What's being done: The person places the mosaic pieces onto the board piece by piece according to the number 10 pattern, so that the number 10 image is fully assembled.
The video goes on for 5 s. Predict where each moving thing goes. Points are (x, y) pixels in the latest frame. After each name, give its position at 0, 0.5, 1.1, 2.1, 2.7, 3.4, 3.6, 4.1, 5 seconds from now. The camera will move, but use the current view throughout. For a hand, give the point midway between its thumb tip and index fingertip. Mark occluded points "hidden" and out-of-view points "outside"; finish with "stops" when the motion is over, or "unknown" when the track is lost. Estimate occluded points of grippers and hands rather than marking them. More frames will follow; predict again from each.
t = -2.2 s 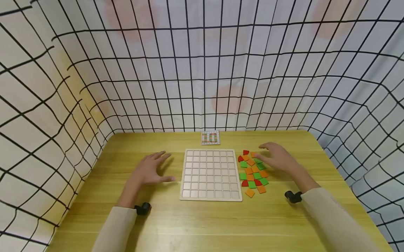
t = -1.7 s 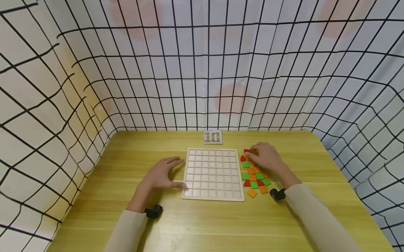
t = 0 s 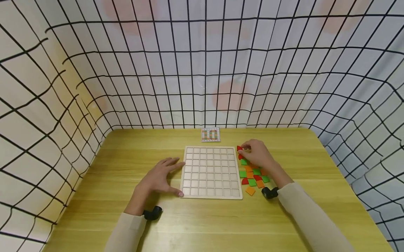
red quarter-circle tile: (239, 148) (227, 155) (224, 156) stops
orange square tile: (255, 152) (255, 152) (255, 152) hidden (254, 152) (254, 151) (253, 150) (253, 150) (238, 151)
right hand: (242, 150) (230, 156) (227, 157) (245, 152) (258, 152) (256, 151) (256, 151) (255, 151) (239, 153)

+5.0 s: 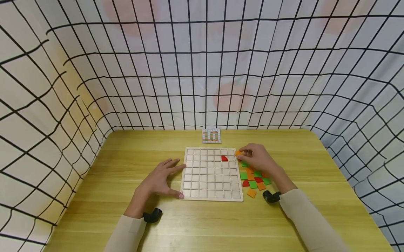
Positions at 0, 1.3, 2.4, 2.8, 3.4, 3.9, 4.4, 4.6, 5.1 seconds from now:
orange square tile: (239, 153) (218, 158) stops
red quarter-circle tile: (242, 158) (242, 158) (242, 158) (242, 158) (240, 157) (240, 156) (239, 155) (236, 154) (222, 153)
right hand: (240, 154) (220, 158) (240, 157) (244, 158) (242, 157) (242, 157) (240, 156) (238, 155) (224, 154)

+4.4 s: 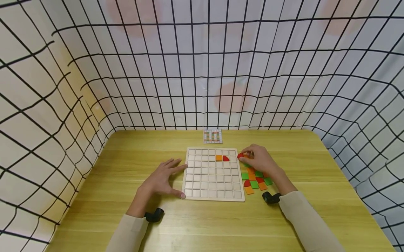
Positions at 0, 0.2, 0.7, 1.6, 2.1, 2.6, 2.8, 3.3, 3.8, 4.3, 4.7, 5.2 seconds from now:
red quarter-circle tile: (241, 155) (237, 154) (224, 153) (212, 158) stops
right hand: (242, 156) (240, 155) (226, 154) (215, 158) (217, 157) (239, 156) (248, 156) (265, 160) (270, 159) (270, 159) (271, 160) (263, 157)

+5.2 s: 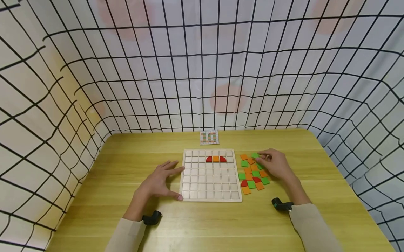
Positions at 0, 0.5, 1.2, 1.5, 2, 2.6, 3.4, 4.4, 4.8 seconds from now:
green square tile: (256, 155) (238, 157) (225, 163) stops
right hand: (259, 156) (242, 158) (228, 163) (228, 164) (227, 164) (233, 163) (260, 163) (267, 165) (265, 165)

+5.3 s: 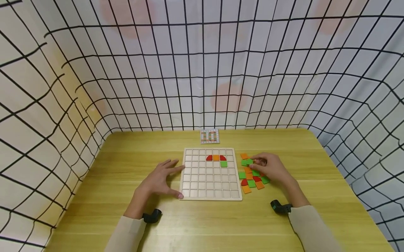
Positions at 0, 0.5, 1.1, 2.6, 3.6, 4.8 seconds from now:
green square tile: (250, 162) (233, 159) (215, 163) (210, 164) stops
orange square tile: (251, 160) (251, 160) (251, 160) (251, 160) hidden (260, 160)
right hand: (252, 162) (235, 160) (218, 164) (213, 163) (247, 161) (265, 160)

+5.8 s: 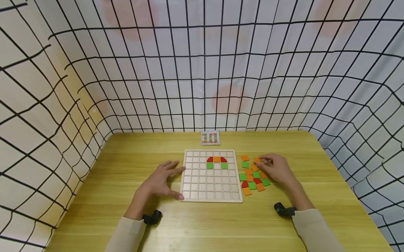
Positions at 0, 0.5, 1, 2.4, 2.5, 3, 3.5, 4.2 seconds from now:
orange square tile: (257, 160) (245, 162) (232, 168) (225, 172) stops
right hand: (260, 161) (248, 164) (235, 170) (230, 171) (233, 170) (249, 165) (259, 164) (262, 166)

